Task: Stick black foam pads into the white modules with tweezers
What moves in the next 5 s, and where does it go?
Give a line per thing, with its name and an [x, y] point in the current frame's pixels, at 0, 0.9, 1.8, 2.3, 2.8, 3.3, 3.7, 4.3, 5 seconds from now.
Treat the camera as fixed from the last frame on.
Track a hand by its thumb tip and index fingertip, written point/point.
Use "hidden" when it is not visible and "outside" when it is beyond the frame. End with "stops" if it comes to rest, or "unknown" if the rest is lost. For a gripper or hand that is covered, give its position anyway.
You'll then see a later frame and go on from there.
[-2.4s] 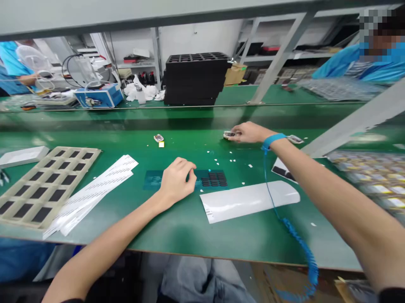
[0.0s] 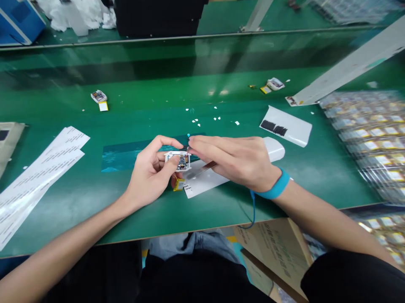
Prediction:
white module with yellow battery: [178, 161] [176, 165] [186, 251] [191, 216] [190, 209] [189, 205] [187, 212] [200, 161] [199, 163]
metal tweezers: [204, 168] [190, 191] [228, 163] [198, 155] [198, 152] [199, 153] [218, 130] [240, 124] [236, 125]
tiny white label: hidden hidden hidden hidden hidden hidden [186, 156] [203, 160] [194, 161]
left hand: [182, 156]/[181, 149] [180, 158]/[174, 166] [190, 239]/[193, 237] [190, 212]/[200, 208] [187, 206]/[196, 201] [185, 203]/[194, 193] [188, 207]/[191, 206] [207, 174]/[210, 150] [205, 172]/[208, 150]
right hand: [204, 147]/[189, 147] [199, 164]/[180, 155] [218, 155]/[208, 173] [182, 146]/[187, 170] [185, 137]/[189, 165] [181, 148]/[188, 169] [210, 124]/[199, 140] [233, 120]/[215, 143] [220, 115]/[212, 142]

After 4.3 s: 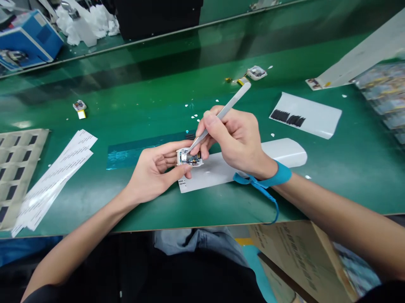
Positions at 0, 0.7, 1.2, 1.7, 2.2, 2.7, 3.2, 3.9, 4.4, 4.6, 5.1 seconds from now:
white module with yellow battery: [189, 157] [190, 159] [178, 141] [177, 154] [176, 154] [175, 154] [108, 106] [148, 133] [155, 140] [155, 141] [157, 138]
metal tweezers: [219, 117] [217, 119] [229, 100] [211, 123] [204, 128] [204, 133] [197, 123] [205, 170] [205, 171] [205, 172] [203, 167]
thin black foam pad: hidden hidden hidden hidden hidden [182, 142] [178, 114] [164, 142] [166, 151] [165, 152] [161, 149]
left hand: [197, 171]/[200, 146] [195, 169]/[200, 146] [182, 140]/[182, 137] [174, 153]/[182, 151] [173, 152]/[183, 150] [173, 151]/[181, 150] [111, 110]/[127, 114] [156, 133]/[152, 133] [164, 138]/[152, 147] [166, 138]/[153, 149] [167, 135]/[158, 129]
right hand: [204, 114]/[200, 139] [191, 110]/[199, 138] [203, 107]/[208, 131] [193, 131]/[199, 147] [192, 132]/[192, 144] [190, 136]/[184, 142] [188, 129]/[179, 123] [184, 162]/[173, 155] [183, 164]/[170, 160] [181, 163]/[171, 161] [182, 159]/[166, 156]

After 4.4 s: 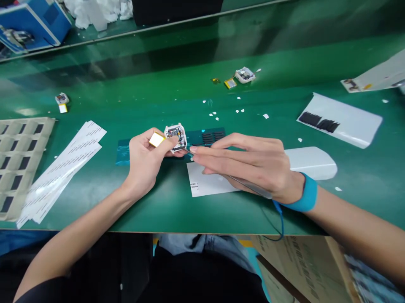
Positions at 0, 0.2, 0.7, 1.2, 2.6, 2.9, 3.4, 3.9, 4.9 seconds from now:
white module with yellow battery: [176, 137] [176, 139] [178, 136] [166, 115] [135, 92] stops
white module with yellow battery: [245, 76] [245, 76] [245, 76] [245, 76] [187, 150] [186, 154] [186, 155] [192, 163] [193, 163]
metal tweezers: [233, 177] [233, 178] [233, 172] [220, 160] [206, 158] [218, 168] [222, 168] [229, 160] [214, 184]
left hand: [184, 135]/[169, 144] [186, 136]/[170, 146] [187, 133]/[176, 125] [172, 113]/[161, 100] [219, 152]/[199, 141] [206, 148]/[200, 143] [194, 152]/[203, 149] [210, 157]/[207, 158] [211, 157]/[195, 152]
right hand: [204, 166]/[192, 161] [202, 165]/[193, 163] [205, 161]/[189, 157] [208, 156]/[201, 144] [199, 153]/[198, 142] [209, 154]/[199, 149] [206, 154]/[198, 151] [214, 149]/[208, 152] [212, 165]/[194, 155]

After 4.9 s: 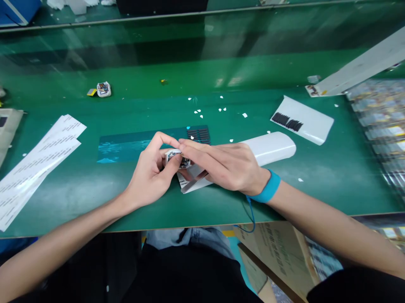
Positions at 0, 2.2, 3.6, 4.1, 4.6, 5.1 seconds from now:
white module with yellow battery: [178, 160] [182, 173] [187, 209] [183, 208] [186, 217] [197, 152]
metal tweezers: [196, 179] [212, 167] [205, 150] [204, 150] [229, 130] [267, 118]
tiny white label: hidden hidden [188, 180] [188, 180] [194, 169] [200, 157]
right hand: [194, 161]/[178, 152] [183, 161]/[183, 159] [185, 159]/[192, 171] [183, 160]/[192, 170] [205, 141]/[205, 147] [227, 122]/[225, 141]

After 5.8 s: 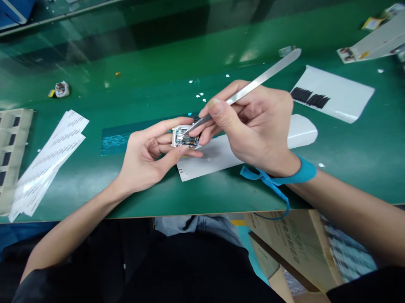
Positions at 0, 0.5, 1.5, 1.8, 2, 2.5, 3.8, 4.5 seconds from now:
white module with yellow battery: [187, 137] [187, 138] [174, 134] [178, 139] [180, 139] [144, 104] [165, 127] [165, 122]
metal tweezers: [243, 93] [242, 93] [213, 106] [208, 113] [213, 116] [223, 118] [210, 171] [223, 158]
thin black foam pad: hidden hidden hidden hidden [186, 117] [182, 98] [166, 140] [167, 136]
left hand: [198, 151]/[198, 124] [200, 151]/[198, 124] [178, 130]/[181, 133] [181, 138]/[188, 138] [181, 138]/[188, 137] [142, 103]/[148, 104] [168, 132]/[153, 138] [167, 126]/[155, 132]
right hand: [200, 102]/[205, 123] [197, 106]/[200, 126] [191, 117]/[204, 135] [191, 123]/[194, 138] [195, 114]/[183, 120] [202, 114]/[183, 110] [185, 156]/[175, 150] [190, 147]/[171, 144]

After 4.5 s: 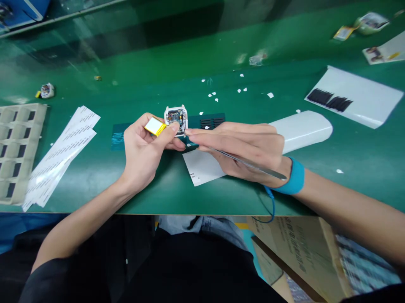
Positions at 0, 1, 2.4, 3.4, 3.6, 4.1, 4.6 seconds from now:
white module with yellow battery: [176, 120] [112, 67] stops
white module with yellow battery: [371, 23] [371, 23] [371, 23] [273, 32] [186, 118] [168, 137] [170, 147]
metal tweezers: [239, 159] [223, 139] [340, 66] hidden hidden [211, 153] [220, 150]
long white label backing sheet: [256, 147] [256, 147] [255, 163] [249, 162] stops
left hand: [180, 124]/[168, 130] [149, 96]/[144, 109] [188, 154]/[193, 158] [173, 131]/[181, 115] [174, 125]/[179, 107] [186, 135]/[194, 129] [191, 139]/[193, 145]
right hand: [203, 146]/[186, 142] [204, 140]/[190, 127] [298, 70]/[240, 103] [251, 55]/[265, 48] [194, 130]/[195, 106] [189, 146]/[185, 134] [197, 147]/[189, 149]

